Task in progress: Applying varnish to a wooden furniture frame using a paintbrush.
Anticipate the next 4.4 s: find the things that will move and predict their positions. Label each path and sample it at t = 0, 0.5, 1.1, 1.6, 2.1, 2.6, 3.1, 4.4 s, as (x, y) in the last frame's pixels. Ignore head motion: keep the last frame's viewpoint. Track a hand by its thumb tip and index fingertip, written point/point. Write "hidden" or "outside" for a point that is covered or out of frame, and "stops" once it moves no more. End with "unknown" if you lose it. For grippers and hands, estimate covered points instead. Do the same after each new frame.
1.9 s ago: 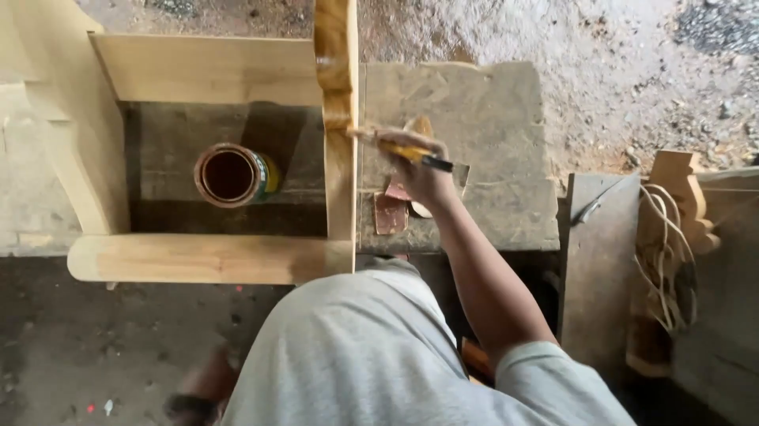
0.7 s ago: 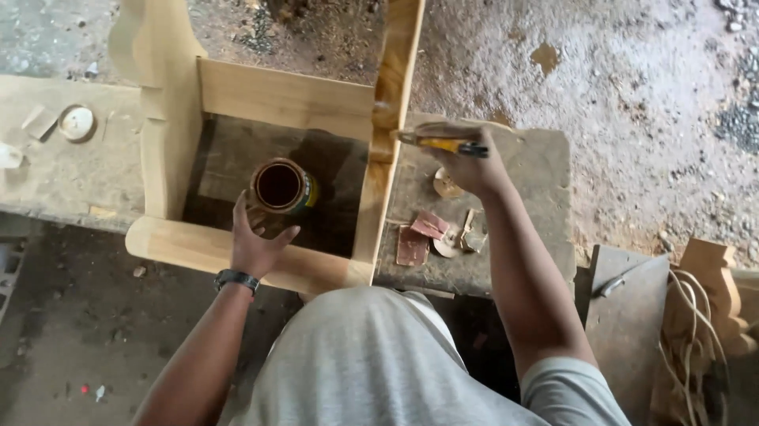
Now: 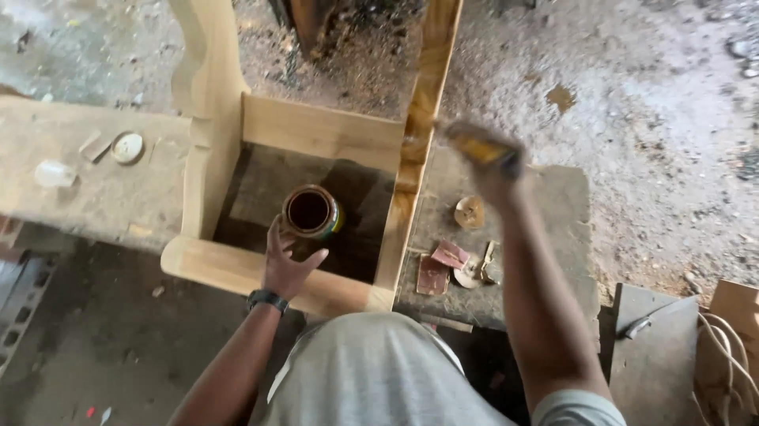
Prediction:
yellow and black handled paintbrush: (477, 147) (490, 263) (403, 235) (387, 225) (420, 228) (422, 223) (388, 271) (406, 259)
open varnish can: (312, 213) (314, 213) (334, 227) (348, 245) (357, 253) (347, 243) (287, 224) (295, 231)
left hand: (324, 254)/(280, 216) (334, 242)/(282, 194) (346, 254)/(326, 209) (352, 265)/(339, 215) (357, 282)/(353, 222) (353, 274)/(340, 214) (312, 240)/(267, 207) (318, 251)/(271, 212)
right hand: (457, 148)/(453, 141) (463, 255)/(470, 247) (372, 232)/(383, 233) (362, 235)/(380, 231) (403, 234)/(412, 232) (401, 228)/(412, 229) (385, 274)/(382, 252) (401, 265)/(396, 257)

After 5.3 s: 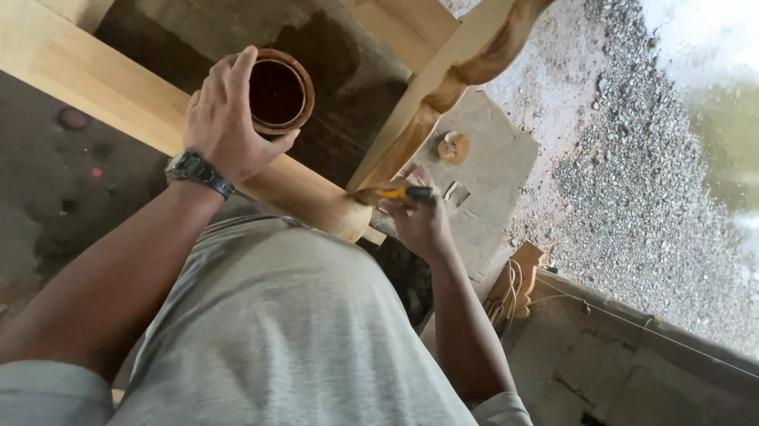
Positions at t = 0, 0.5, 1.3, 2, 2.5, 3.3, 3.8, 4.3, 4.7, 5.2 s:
yellow and black handled paintbrush: (394, 194) (404, 192) (384, 194) (389, 185) (417, 195) (465, 160) (435, 147) (456, 116) (397, 167) (369, 156)
right hand: (389, 194)/(387, 186) (388, 199)/(389, 185) (384, 194)/(380, 184) (378, 187)/(373, 179) (402, 198)/(405, 188) (448, 158)/(461, 146) (429, 153)/(427, 138) (450, 129)/(447, 127) (385, 180)/(380, 163) (362, 165)/(373, 165)

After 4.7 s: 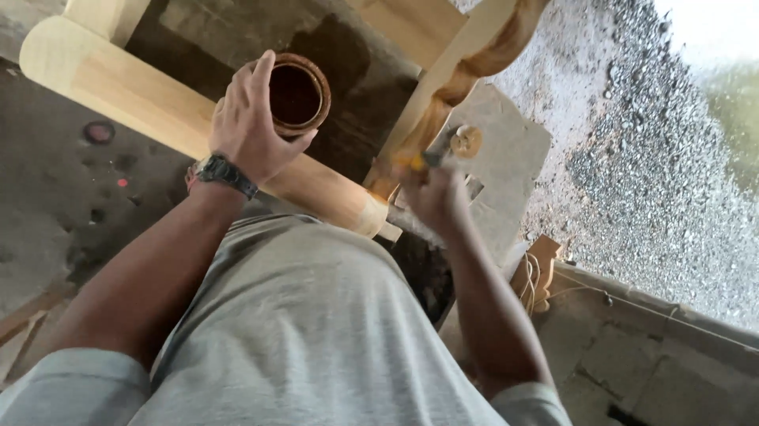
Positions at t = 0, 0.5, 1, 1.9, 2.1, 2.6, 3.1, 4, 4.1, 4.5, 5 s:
yellow and black handled paintbrush: (410, 161) (383, 152) (440, 93) (409, 183) (459, 131) (498, 171) (432, 216) (446, 221) (440, 222) (489, 147) (506, 151)
left hand: (310, 132)/(266, 54) (313, 129)/(271, 52) (315, 131)/(271, 54) (309, 134)/(266, 49) (310, 132)/(268, 49) (309, 128)/(265, 43) (302, 127)/(248, 49) (303, 125)/(253, 55) (302, 129)/(252, 59) (306, 128)/(251, 60) (310, 130)/(242, 61)
right hand: (399, 174)/(394, 158) (377, 161)/(386, 161) (434, 104)/(434, 102) (392, 190)/(381, 174) (437, 138)/(445, 124) (470, 156)/(472, 151) (419, 214)/(420, 206) (431, 204)/(434, 193) (427, 219)/(426, 210) (471, 148)/(470, 147) (487, 133)/(489, 128)

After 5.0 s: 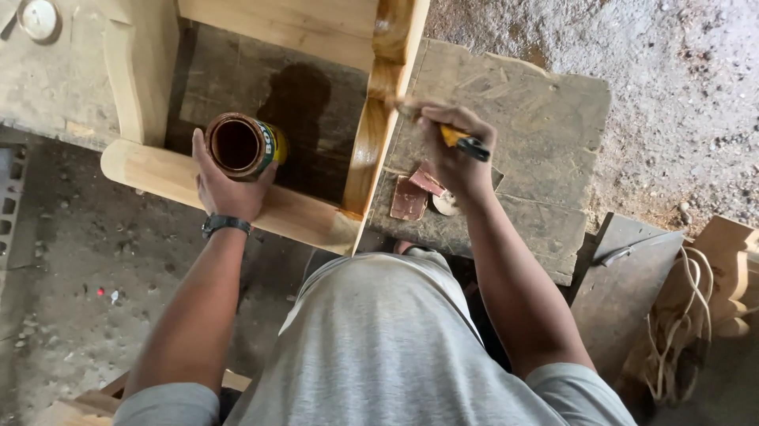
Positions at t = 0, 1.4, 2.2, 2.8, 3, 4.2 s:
yellow and black handled paintbrush: (446, 133) (403, 201) (383, 220) (332, 240) (318, 275) (310, 282)
left hand: (275, 165)/(196, 130) (274, 165)/(195, 128) (264, 180)/(213, 108) (264, 177)/(205, 109) (268, 177)/(210, 112) (270, 175)/(209, 113)
right hand: (410, 120)/(411, 114) (377, 191)/(379, 200) (356, 209)/(365, 203) (321, 227)/(319, 226) (309, 255)/(305, 252) (304, 262)/(303, 264)

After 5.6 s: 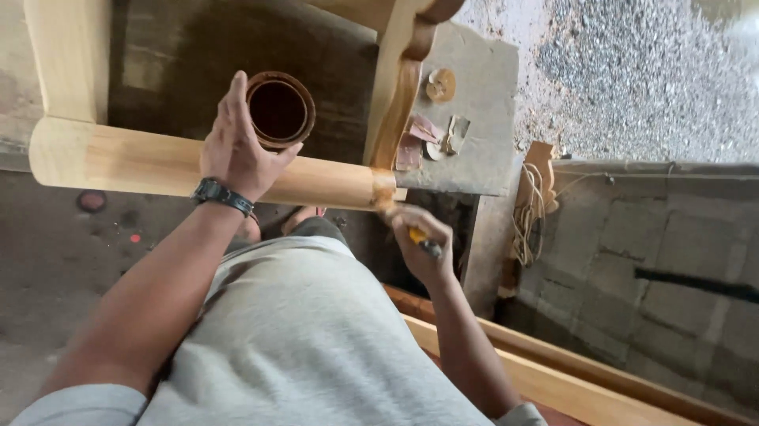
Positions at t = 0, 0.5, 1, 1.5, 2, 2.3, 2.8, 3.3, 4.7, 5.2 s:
yellow and black handled paintbrush: (413, 232) (398, 241) (392, 257) (418, 250) (400, 254) (470, 229) (506, 235) (324, 230) (294, 196) (235, 94)
open varnish can: (277, 111) (273, 112) (274, 109) (275, 114) (276, 113) (273, 108) (304, 210) (304, 244) (206, 245) outside
left hand: (296, 148)/(237, 73) (297, 150)/(238, 71) (296, 146)/(235, 66) (294, 146)/(241, 69) (294, 149)/(237, 71) (294, 141)/(248, 74) (332, 252)/(293, 173) (304, 273)/(316, 210) (220, 288)/(192, 206) (27, 296)/outside
right hand: (398, 216)/(395, 219) (386, 229)/(383, 230) (377, 243)/(379, 241) (403, 231)/(403, 230) (388, 243)/(388, 237) (450, 215)/(457, 210) (480, 229)/(496, 218) (307, 242)/(317, 233) (280, 204)/(282, 198) (222, 91)/(218, 79)

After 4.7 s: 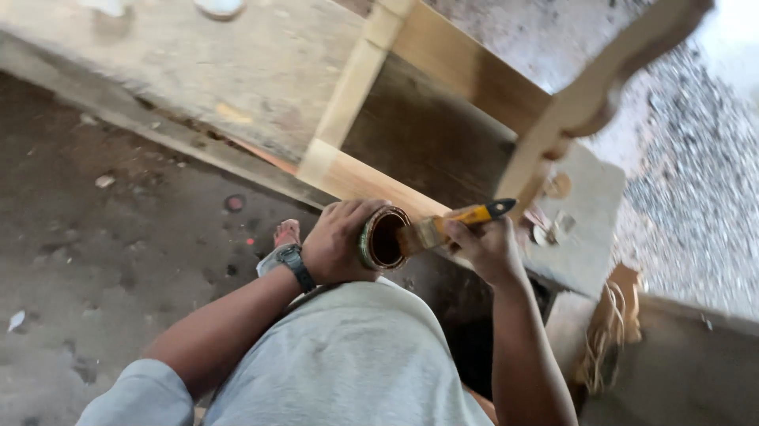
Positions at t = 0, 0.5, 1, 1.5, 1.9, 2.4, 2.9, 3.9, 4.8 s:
yellow and black handled paintbrush: (457, 221) (441, 145) (372, 116) (313, 186) (345, 136) (351, 120) (341, 124) (319, 170) (335, 172)
open varnish can: (382, 238) (253, 200) (211, 176) (191, 187) (194, 182) (190, 185) (191, 185) (196, 179) (196, 187)
left hand: (376, 274)/(387, 208) (275, 232)/(240, 164) (240, 198)/(183, 138) (225, 203)/(162, 153) (224, 200)/(164, 149) (221, 206)/(155, 154) (223, 204)/(158, 152) (233, 200)/(169, 147) (230, 207)/(165, 156)
right hand: (445, 224)/(444, 221) (436, 141)/(430, 134) (344, 122)/(347, 112) (294, 183)/(297, 171) (327, 148)/(329, 136) (336, 128)/(338, 117) (328, 131)/(328, 122) (308, 175)/(311, 168) (319, 174)/(317, 162)

